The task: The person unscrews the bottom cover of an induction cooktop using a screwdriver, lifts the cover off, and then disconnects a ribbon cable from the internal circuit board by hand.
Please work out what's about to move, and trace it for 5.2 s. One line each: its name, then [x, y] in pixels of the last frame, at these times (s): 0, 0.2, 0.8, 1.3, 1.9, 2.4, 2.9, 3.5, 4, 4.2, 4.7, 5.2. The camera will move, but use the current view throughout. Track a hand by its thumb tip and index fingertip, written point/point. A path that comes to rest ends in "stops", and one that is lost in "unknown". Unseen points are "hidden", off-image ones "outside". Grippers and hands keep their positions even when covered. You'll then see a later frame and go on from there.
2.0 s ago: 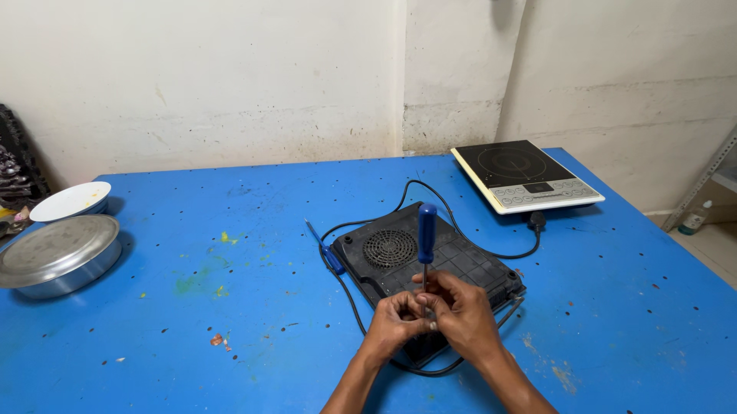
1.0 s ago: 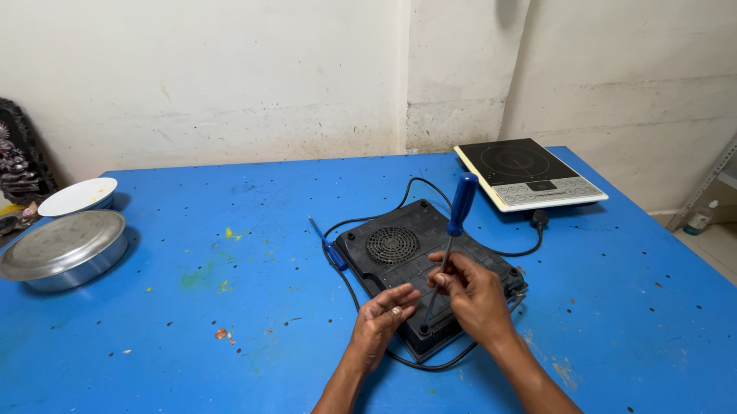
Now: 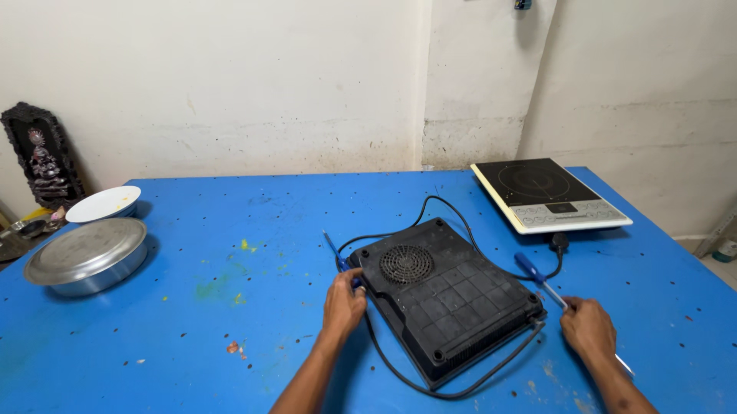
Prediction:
long blue-handled screwdriver: [557, 299] [556, 288] [470, 276] stops
short blue screwdriver: [340, 260] [340, 260] [340, 260] [292, 293] [298, 363] [325, 378] stops
black cooktop bottom cover with fan vent: [440, 296] [443, 293] [441, 292] [425, 291] [434, 304] [427, 308] [426, 310] [422, 312] [422, 311] [423, 312] [428, 305] [429, 298]
left hand: [360, 288]/[358, 270] [362, 266]/[355, 245] [366, 261]/[354, 253] [353, 291]/[333, 285] [367, 336]/[339, 334] [341, 369]/[332, 335] [338, 370]/[328, 327] [337, 371]/[329, 337] [335, 366]/[332, 332] [326, 326]/[325, 345] [341, 302]/[337, 328] [344, 288]/[343, 316]
right hand: [568, 310]/[564, 303] [565, 310]/[564, 302] [478, 328]/[514, 319] [488, 300]/[500, 281] [503, 295]/[500, 278] [408, 332]/[412, 302] [352, 369]/[348, 334] [354, 342]/[351, 337] [359, 338]/[356, 333] [363, 335]/[361, 331] [361, 332]/[367, 316] [485, 342]/[512, 293]

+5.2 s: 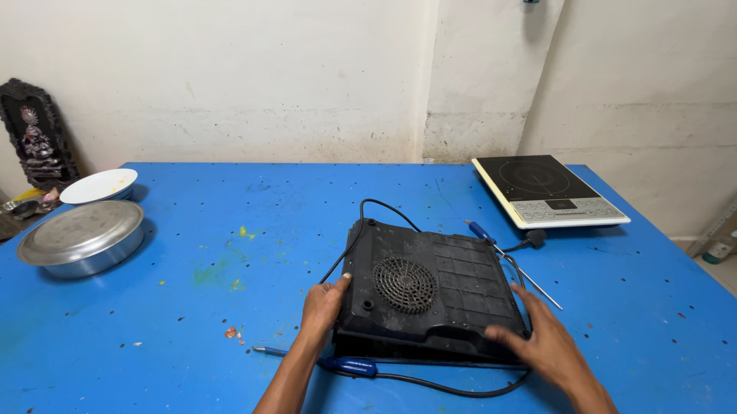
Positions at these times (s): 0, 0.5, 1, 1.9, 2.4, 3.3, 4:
black cooktop bottom cover with fan vent: [433, 285] [431, 285] [431, 286] [438, 269] [433, 254] [429, 231] [430, 231]
left hand: [347, 274]/[344, 302] [368, 283]/[363, 293] [363, 285]/[361, 292] [359, 258]/[362, 265] [348, 235]/[358, 250] [335, 225]/[344, 243] [330, 208]/[329, 212]
right hand: [486, 330]/[514, 284] [480, 363]/[491, 309] [491, 360]/[493, 312] [504, 314]/[512, 272] [502, 284]/[512, 249] [502, 245]/[510, 217] [501, 245]/[510, 216]

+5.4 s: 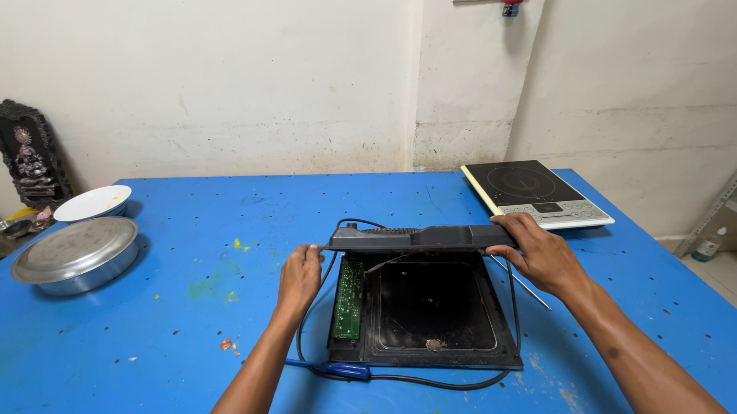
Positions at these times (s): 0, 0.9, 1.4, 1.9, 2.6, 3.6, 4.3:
short blue screwdriver: [320, 368] [300, 357] [299, 333] [305, 326] stops
black cooktop bottom cover with fan vent: [419, 238] [421, 253] stops
small brown piece of debris: [434, 345] [434, 345] [434, 345] [434, 345] [440, 345] [277, 305] [277, 305]
left hand: [312, 244]/[317, 248] [339, 391]/[352, 369] [287, 385]/[317, 363] [410, 349]/[410, 334] [437, 343]/[433, 342] [378, 375]/[380, 360] [427, 380]/[420, 366]
right hand: [489, 251]/[495, 219] [490, 271]/[498, 240] stops

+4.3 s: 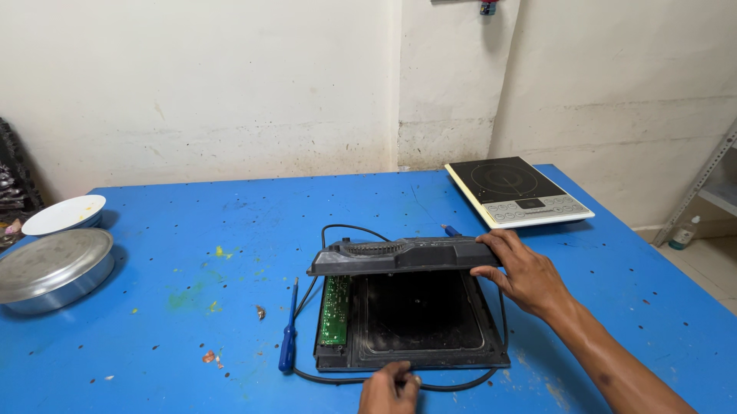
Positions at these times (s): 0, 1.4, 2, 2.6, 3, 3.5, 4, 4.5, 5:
black cooktop bottom cover with fan vent: [403, 256] [407, 301] [407, 300] [411, 292] [376, 266] [373, 293] [415, 332] [467, 381] [448, 380]
Prestige cooktop glass top panel: [409, 317] [409, 317] [409, 364] [410, 344] [341, 293] [345, 316] [431, 282] [449, 303] [442, 312]
left hand: [414, 379]/[407, 366] [379, 364]/[384, 370] [342, 302]/[321, 325] [340, 270]/[342, 291] [338, 194]/[318, 201] [421, 199]/[413, 191] [517, 287]/[512, 272] [564, 344]/[556, 325] [557, 361]/[546, 338]
right hand: [474, 272]/[481, 240] [474, 359]/[482, 329] [468, 298]/[489, 323] [477, 283]/[480, 310] [432, 305]/[414, 326] [370, 329]/[349, 322] [524, 243]/[538, 261] [562, 311]/[535, 288] [550, 318]/[534, 321]

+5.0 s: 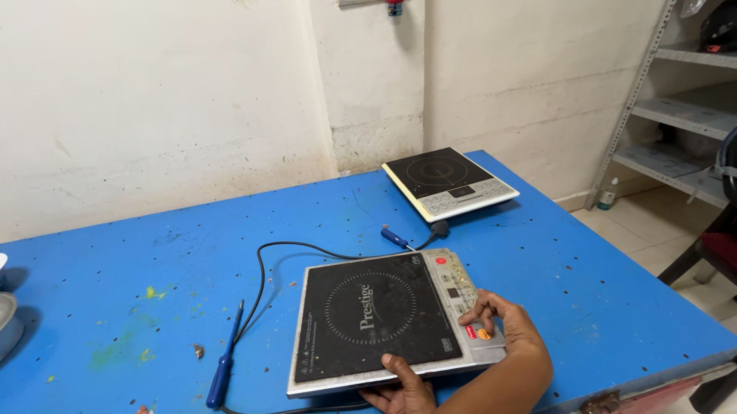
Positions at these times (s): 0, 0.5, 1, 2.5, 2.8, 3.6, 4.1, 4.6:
black cooktop bottom cover with fan vent: [374, 389] [357, 391] [346, 355] stops
Prestige cooktop glass top panel: [388, 313] [401, 307] [348, 296] stops
left hand: [494, 342]/[484, 322] [477, 350]/[464, 330] [307, 384]/[308, 377] [329, 384]/[324, 377] [379, 386]/[385, 373] [454, 282]/[455, 282] [450, 281]/[455, 276] [368, 323]/[374, 311]
right hand: [485, 302]/[474, 306] [423, 347]/[407, 345] [432, 369]/[436, 401] [498, 305]/[495, 297] [476, 309]/[479, 307] [475, 290]/[479, 288] [483, 298]/[479, 288] [496, 350]/[493, 343]

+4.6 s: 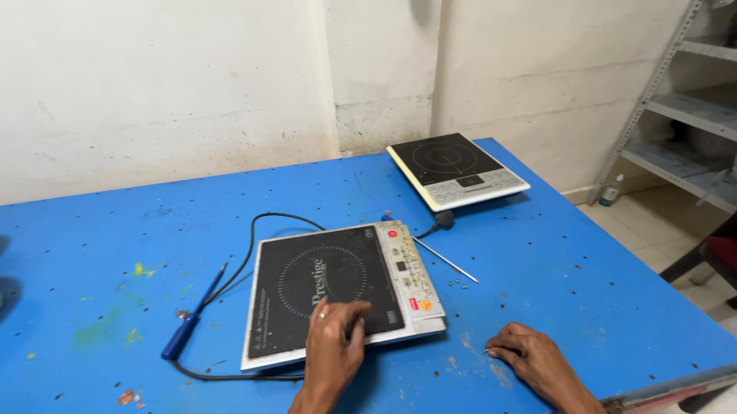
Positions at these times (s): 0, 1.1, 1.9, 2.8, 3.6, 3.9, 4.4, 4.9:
Prestige cooktop glass top panel: [340, 287] [340, 287] [339, 285] [334, 264] [338, 238] [336, 226] [330, 216] [324, 201]
small metal screw: [487, 350] [468, 294] hidden hidden hidden hidden hidden hidden
left hand: [358, 320]/[366, 307] [280, 336]/[283, 314] [256, 318]/[252, 302] [252, 296]/[263, 289] [249, 239]/[253, 242] [244, 221]/[247, 227] [240, 189]/[240, 190] [221, 178]/[238, 170]
right hand: [490, 352]/[487, 345] [468, 299]/[470, 294] [428, 278]/[431, 269] [429, 252]/[429, 239] [426, 214]/[422, 218] [421, 192]/[419, 210] [427, 181]/[421, 196] [414, 150]/[415, 172]

